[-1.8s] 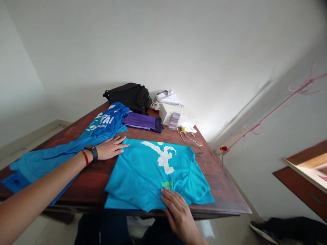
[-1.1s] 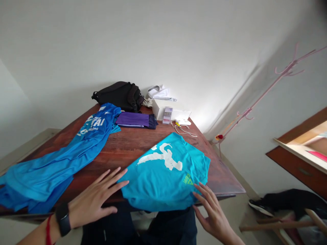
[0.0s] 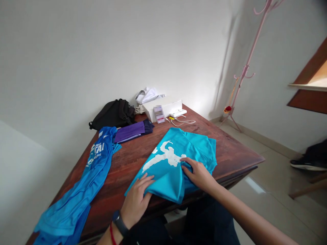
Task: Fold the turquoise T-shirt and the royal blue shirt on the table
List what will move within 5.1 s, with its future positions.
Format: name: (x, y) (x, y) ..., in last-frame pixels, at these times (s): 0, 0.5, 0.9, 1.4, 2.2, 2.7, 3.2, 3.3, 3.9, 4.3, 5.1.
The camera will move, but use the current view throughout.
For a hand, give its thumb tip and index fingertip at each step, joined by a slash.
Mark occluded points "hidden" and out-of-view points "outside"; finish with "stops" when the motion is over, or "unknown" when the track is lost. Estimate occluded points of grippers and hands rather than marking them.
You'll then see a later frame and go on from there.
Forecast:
turquoise T-shirt with white print: (173, 162) (177, 160) (177, 159) (174, 160) (174, 166) (176, 176) (171, 177) (168, 178) (176, 170) (188, 163) (189, 165)
left hand: (150, 190)/(157, 180) (152, 181)/(156, 174) (152, 177)/(156, 173) (158, 191)/(164, 170) (166, 207)/(175, 196) (131, 204)/(144, 191) (119, 206)/(126, 199) (117, 199)/(123, 193) (151, 139)/(154, 144) (167, 133)/(164, 139) (172, 137)/(169, 138)
right hand: (183, 167)/(179, 162) (183, 188)/(172, 165) (181, 196)/(167, 173) (183, 186)/(172, 185) (184, 208)/(176, 206) (191, 226)/(187, 225) (193, 190)/(193, 188) (185, 175)/(186, 174) (205, 162)/(206, 170) (208, 144)/(208, 149) (207, 149)/(210, 152)

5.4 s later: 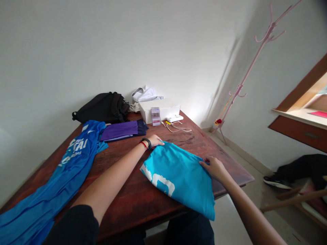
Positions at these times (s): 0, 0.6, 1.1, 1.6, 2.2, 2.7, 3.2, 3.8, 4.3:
turquoise T-shirt with white print: (181, 176) (164, 165) (156, 163) stops
left hand: (166, 145)/(164, 145) (142, 147)/(138, 148) (132, 147)/(128, 151) (132, 145)/(127, 152) (131, 145)/(127, 151) (131, 145)/(127, 150) (151, 164)/(150, 149) (141, 193)/(145, 167) (159, 151)/(156, 142)
right hand: (200, 161)/(204, 165) (178, 144)/(181, 146) (167, 143)/(168, 140) (170, 143)/(169, 138) (170, 141)/(169, 139) (170, 141)/(169, 139) (165, 145)/(162, 140) (164, 151)/(161, 143) (164, 148)/(160, 141)

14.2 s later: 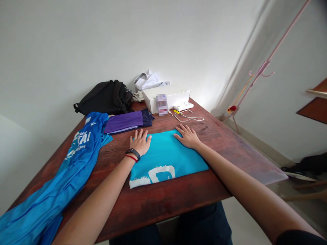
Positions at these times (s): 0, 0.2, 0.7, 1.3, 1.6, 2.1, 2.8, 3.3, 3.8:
turquoise T-shirt with white print: (166, 157) (166, 157) (166, 157) (166, 157) (167, 157) (166, 156) (167, 154) (165, 154) (157, 156)
left hand: (151, 136)/(147, 131) (152, 136)/(146, 130) (149, 136)/(142, 128) (170, 150)/(170, 138) (168, 146)/(168, 137) (155, 135)/(153, 131) (146, 133)/(144, 137) (148, 136)/(146, 131) (178, 179)/(183, 151)

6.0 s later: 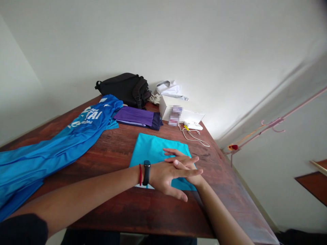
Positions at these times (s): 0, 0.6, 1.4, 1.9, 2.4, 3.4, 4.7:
left hand: (187, 205)/(204, 171) (189, 190)/(207, 174) unknown

